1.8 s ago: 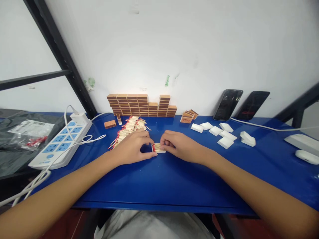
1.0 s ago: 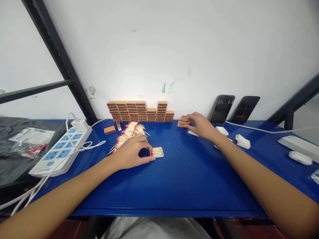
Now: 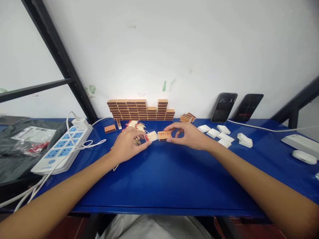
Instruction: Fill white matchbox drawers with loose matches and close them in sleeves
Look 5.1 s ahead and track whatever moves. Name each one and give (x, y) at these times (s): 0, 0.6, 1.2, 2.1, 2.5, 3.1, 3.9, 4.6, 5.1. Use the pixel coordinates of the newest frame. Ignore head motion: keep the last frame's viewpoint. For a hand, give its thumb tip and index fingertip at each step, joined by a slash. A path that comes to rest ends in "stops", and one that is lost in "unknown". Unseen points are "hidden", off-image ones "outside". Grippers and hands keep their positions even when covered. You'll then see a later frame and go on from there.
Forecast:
white matchbox drawer filled with matches: (152, 137) (150, 134) (137, 121) (151, 140) (156, 150) stops
orange matchbox sleeve: (164, 135) (165, 132) (170, 131) stops
left hand: (150, 142)/(146, 137) (149, 138)/(146, 135) (136, 126)/(133, 123) (150, 145)/(148, 139) (154, 155)/(153, 149) (154, 157)/(153, 150) stops
right hand: (168, 141)/(165, 132) (169, 136)/(167, 129) (137, 140)/(144, 144) (168, 141)/(172, 145) (172, 147)/(173, 144) (172, 136)/(170, 135) (176, 140)/(181, 140) (161, 147)/(163, 149) (161, 149)/(163, 149)

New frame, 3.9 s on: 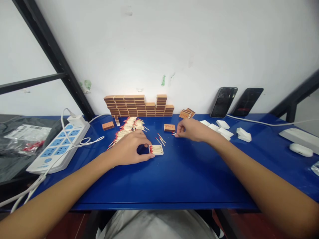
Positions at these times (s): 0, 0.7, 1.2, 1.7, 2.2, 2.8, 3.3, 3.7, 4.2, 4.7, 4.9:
left hand: (154, 155)/(153, 149) (154, 154)/(151, 148) (154, 153)/(151, 148) (154, 155)/(153, 147) (154, 155)/(154, 148) (155, 155)/(157, 150) (155, 155)/(158, 150) (153, 150)/(155, 140) (157, 155)/(152, 142) (155, 153)/(152, 147) (155, 153)/(153, 147)
right hand: (176, 136)/(180, 136) (160, 144)/(162, 145) (160, 145)/(163, 146) (159, 146)/(160, 148) (162, 145)/(162, 147) (163, 139)/(167, 141) (169, 144)/(169, 146) (164, 140)/(166, 142) (159, 142)/(158, 143) (161, 141)/(162, 143) (161, 141)/(161, 143)

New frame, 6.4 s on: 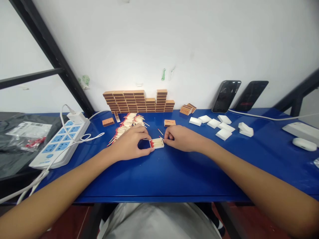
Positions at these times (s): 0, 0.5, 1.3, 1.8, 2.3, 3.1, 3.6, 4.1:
white matchbox drawer filled with matches: (157, 143) (157, 143) (156, 143) (150, 131) (149, 129) (148, 134) hidden hidden
orange matchbox sleeve: (170, 123) (170, 123) (170, 123) (168, 126) (162, 127) (154, 132) (156, 123) (148, 97)
left hand: (154, 149)/(153, 143) (153, 149)/(153, 143) (155, 149)/(153, 143) (149, 136)/(145, 131) (148, 134)/(145, 130) (153, 141)/(150, 132) (148, 131)/(146, 124) (143, 128)/(144, 123)
right hand: (166, 141)/(167, 143) (160, 137)/(162, 140) (171, 130)/(170, 121) (170, 131)/(167, 123) (164, 134)/(161, 126) (158, 139)/(154, 127) (158, 128)/(158, 119) (151, 101)/(151, 98)

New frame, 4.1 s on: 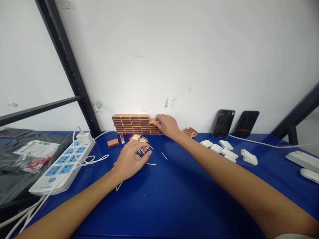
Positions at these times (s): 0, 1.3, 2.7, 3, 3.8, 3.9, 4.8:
white matchbox drawer: (201, 148) (201, 148) (159, 170) (146, 151) (152, 159) (150, 155) (152, 158)
left hand: (150, 151)/(151, 147) (149, 156)/(150, 151) (158, 180)/(156, 170) (145, 159)/(142, 150) (152, 166)/(150, 157) (150, 163)/(147, 154) (152, 165)/(149, 156)
right hand: (156, 124)/(157, 121) (189, 135)/(188, 130) (162, 156)/(166, 159) (153, 161)/(155, 164) (156, 159)/(157, 160) (156, 151)/(157, 153) (164, 152)/(164, 156)

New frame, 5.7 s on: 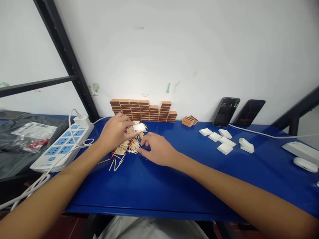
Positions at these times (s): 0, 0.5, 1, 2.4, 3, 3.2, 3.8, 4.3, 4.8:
white matchbox drawer: (140, 127) (140, 128) (149, 141) (156, 148) (156, 147) (156, 148) (157, 148) stops
small bunch of red-tipped matches: hidden (141, 146) (163, 144) (161, 144) (167, 145) (168, 147) (163, 143) (159, 144) (160, 146)
left hand: (140, 133)/(136, 126) (141, 133)/(137, 128) (150, 146)/(147, 139) (156, 154)/(153, 146) (156, 154)/(153, 145) (156, 154)/(154, 145) (157, 157)/(154, 145) (156, 156)/(156, 144) (157, 157)/(157, 144)
right hand: (140, 149)/(142, 147) (142, 146)/(147, 152) (168, 145)/(170, 148) (165, 148)/(167, 151) (174, 148)/(175, 150) (174, 148)/(175, 149) (169, 142)/(166, 145) (163, 146)/(162, 148) (161, 147)/(161, 147)

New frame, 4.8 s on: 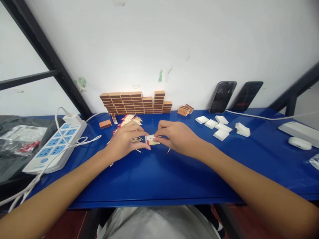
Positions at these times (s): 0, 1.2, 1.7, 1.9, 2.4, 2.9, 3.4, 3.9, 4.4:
white matchbox drawer: (153, 139) (142, 124) (142, 125) (141, 128) (148, 134) (149, 135) (150, 134) (149, 134) (149, 131)
red-tipped match: hidden hidden (140, 148) (144, 147) (149, 132) (149, 131) stops
left hand: (151, 150)/(151, 137) (142, 132)/(137, 124) (143, 133)/(138, 125) (142, 134)/(137, 127) (147, 144)/(146, 131) (148, 144)/(148, 132) (148, 144)/(148, 131) (148, 143)/(148, 131) (148, 141)/(147, 128)
right hand: (155, 139)/(155, 139) (147, 145)/(147, 148) (143, 147)/(146, 148) (148, 144)/(150, 146) (153, 132)/(154, 132) stops

